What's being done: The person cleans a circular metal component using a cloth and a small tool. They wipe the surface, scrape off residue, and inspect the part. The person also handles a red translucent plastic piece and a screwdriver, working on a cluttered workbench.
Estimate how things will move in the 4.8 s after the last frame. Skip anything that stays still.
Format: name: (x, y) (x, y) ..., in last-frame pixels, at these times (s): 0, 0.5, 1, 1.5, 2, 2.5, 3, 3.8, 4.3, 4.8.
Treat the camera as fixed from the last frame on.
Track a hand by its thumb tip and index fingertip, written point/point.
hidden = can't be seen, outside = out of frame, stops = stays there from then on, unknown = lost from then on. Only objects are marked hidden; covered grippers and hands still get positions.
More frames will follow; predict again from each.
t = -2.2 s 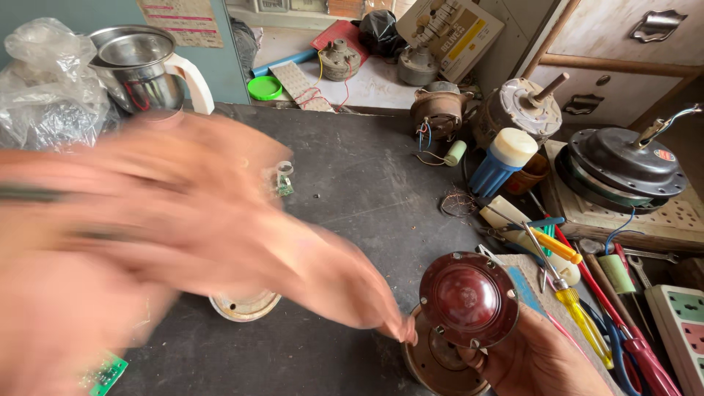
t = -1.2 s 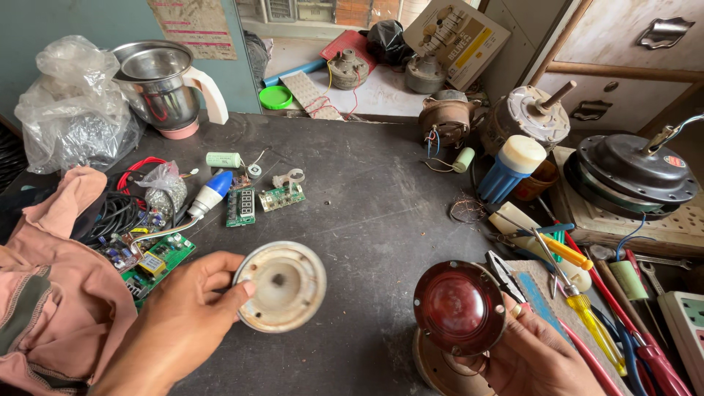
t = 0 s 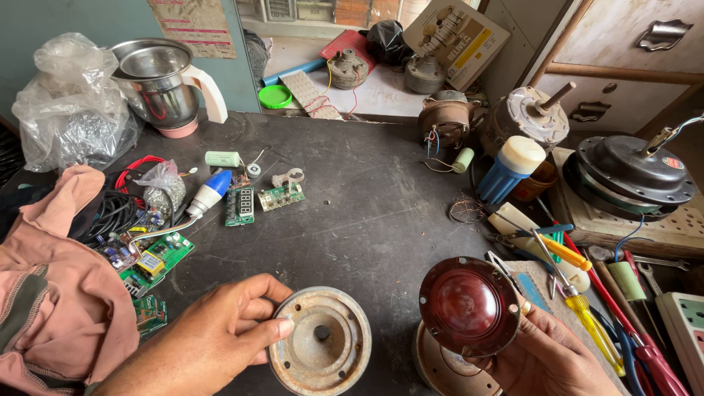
round whitish metal cover: (319, 341) (340, 369) (341, 350) (330, 332) (325, 332) (315, 319) stops
red translucent dome with green rim: (469, 306) (474, 302) (472, 304) (461, 309) (446, 315) (431, 325) (436, 333) (424, 309) (430, 313) (434, 315)
left hand: (291, 330)/(297, 317) (286, 363)/(299, 352) (290, 338)/(309, 321) (310, 317)/(304, 312) (296, 317)/(283, 294) (416, 351)/(406, 326) (411, 321)/(406, 323) (389, 289)/(388, 291) (418, 299)/(399, 308) (417, 298)/(402, 308)
right hand: (519, 311)/(483, 288) (525, 307)/(487, 286) (523, 308)/(484, 285) (509, 319)/(479, 288) (467, 341)/(465, 330) (424, 369)/(430, 351) (475, 323)/(463, 313) (485, 311)/(467, 294) (481, 317)/(474, 307) (470, 323)/(475, 302)

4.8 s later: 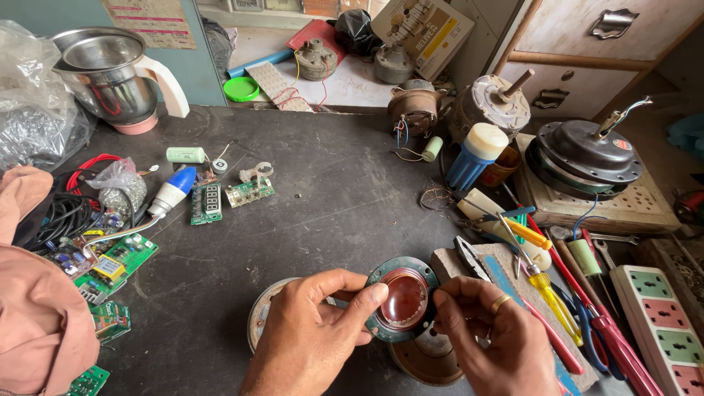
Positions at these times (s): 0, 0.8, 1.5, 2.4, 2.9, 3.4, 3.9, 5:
red translucent dome with green rim: (401, 298) (351, 251) (381, 283) (389, 290) (394, 291) (389, 280) (413, 298) (402, 275)
left hand: (383, 282)/(370, 293) (322, 244)/(325, 255) (353, 265)/(356, 283) (365, 270)/(360, 282) (367, 270)/(364, 282) (364, 261)/(363, 279) (388, 288)/(380, 299) (385, 282)/(378, 292)
right hand: (436, 303)/(441, 283) (439, 329)/(456, 326) (457, 275)/(450, 254) (437, 309)/(440, 296) (447, 301)/(446, 286) (454, 293)/(448, 274) (451, 289)/(445, 263) (436, 307)/(432, 298)

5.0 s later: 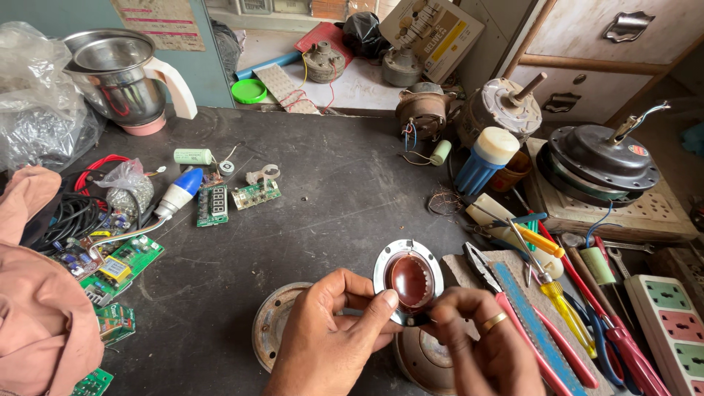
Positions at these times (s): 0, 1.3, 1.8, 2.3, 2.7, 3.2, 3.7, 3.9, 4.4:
red translucent dome with green rim: (408, 282) (407, 270) (400, 259) (434, 283) (440, 283) (425, 269) (412, 266) (407, 264) (315, 203)
left hand: (391, 289)/(384, 298) (383, 276)/(375, 289) (387, 280)/(372, 291) (417, 311)/(403, 310) (423, 317)/(407, 318) (408, 299)/(392, 299) (407, 295)/(386, 294) (404, 295)/(384, 293) (318, 240)/(302, 241)
right hand: (443, 315)/(439, 305) (430, 314)/(403, 310) (425, 318)/(424, 307) (438, 310)/(433, 308) (443, 304)/(444, 314) (454, 304)/(444, 306) (424, 312)/(431, 297) (427, 319)/(435, 309) (439, 341)/(435, 295)

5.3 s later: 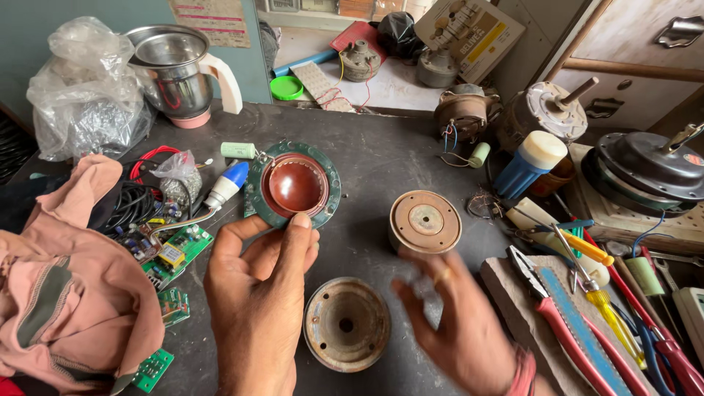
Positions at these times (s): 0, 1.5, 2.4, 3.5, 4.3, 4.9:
round whitish metal cover: (347, 323) (433, 333) (413, 312) (376, 291) (404, 307) (416, 315)
red translucent dome with green rim: (294, 186) (327, 293) stops
screwdriver with opaque yellow-orange handle: (574, 241) (574, 241) (574, 241) (574, 241) (582, 249) (606, 297)
left hand: (302, 219)/(286, 218) (393, 260)/(391, 264) (370, 252)/(395, 270) (322, 247)/(362, 250) (355, 249)/(396, 263) (366, 265)/(403, 282)
right hand: (390, 288)/(398, 243) (470, 327)/(467, 315) (602, 310)/(620, 295) (606, 280)/(617, 275) (586, 264)/(593, 248) (638, 296)/(637, 277)

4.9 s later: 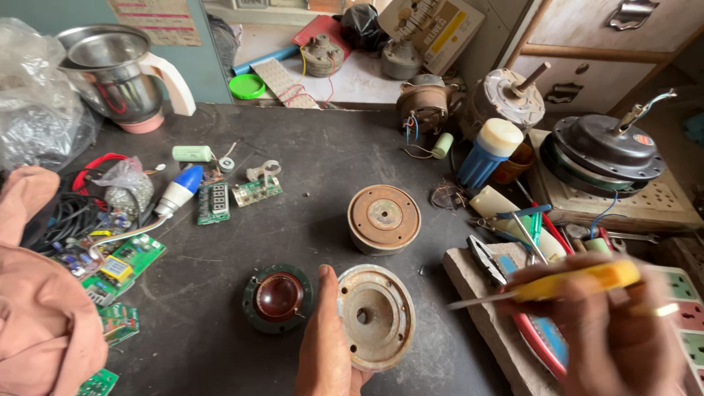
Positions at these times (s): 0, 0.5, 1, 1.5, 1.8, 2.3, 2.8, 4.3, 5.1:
round whitish metal cover: (372, 317) (396, 326) (392, 330) (391, 322) (393, 323) (397, 325) (391, 330) (380, 324) (356, 310)
screwdriver with opaque yellow-orange handle: (544, 288) (455, 340) (408, 357) (467, 336) (459, 354) (463, 320) (480, 315) (380, 369) (420, 345)
left hand: (321, 270)/(363, 284) (342, 271)/(379, 284) (342, 273)/(364, 287) (341, 264)/(379, 276) (341, 268)/(361, 282) (347, 275)/(377, 281) (340, 277)/(364, 288) (329, 274)/(369, 285) (312, 257)/(346, 262)
right hand: (574, 285)/(573, 267) (463, 353)/(486, 333) (411, 330)/(405, 331) (488, 345)/(496, 328) (470, 359)/(481, 342) (486, 316)/(487, 299) (503, 312)/(501, 301) (391, 383)/(385, 361) (427, 353)/(438, 330)

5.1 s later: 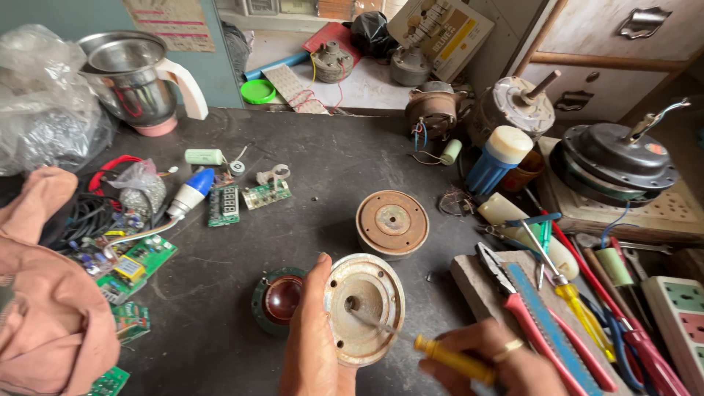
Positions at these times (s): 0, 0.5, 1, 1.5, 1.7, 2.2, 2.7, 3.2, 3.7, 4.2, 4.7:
round whitish metal cover: (361, 309) (389, 324) (391, 319) (385, 331) (388, 333) (394, 335) (394, 329) (381, 334) (389, 335) (396, 334) (375, 324)
screwdriver with opaque yellow-orange handle: (425, 345) (440, 337) (422, 340) (422, 346) (407, 358) (413, 364) (420, 365) (416, 381) (422, 353) (439, 354) (449, 360)
left hand: (317, 255)/(352, 261) (338, 268)/(379, 275) (340, 266)/(381, 278) (339, 277)/(380, 281) (343, 277)/(384, 288) (346, 281)/(390, 292) (345, 279)/(386, 287) (343, 280)/(381, 290) (345, 277)/(386, 284) (355, 278)/(391, 293) (356, 271)/(360, 288)
right hand: (432, 353)/(443, 331) (426, 349)/(422, 310) (419, 355)/(407, 326) (418, 352)/(410, 324) (410, 354)/(403, 321) (413, 349)/(407, 320) (409, 369)/(403, 341) (398, 367)/(403, 351) (419, 356)/(411, 330) (425, 341)/(423, 319) (425, 348)/(421, 322)

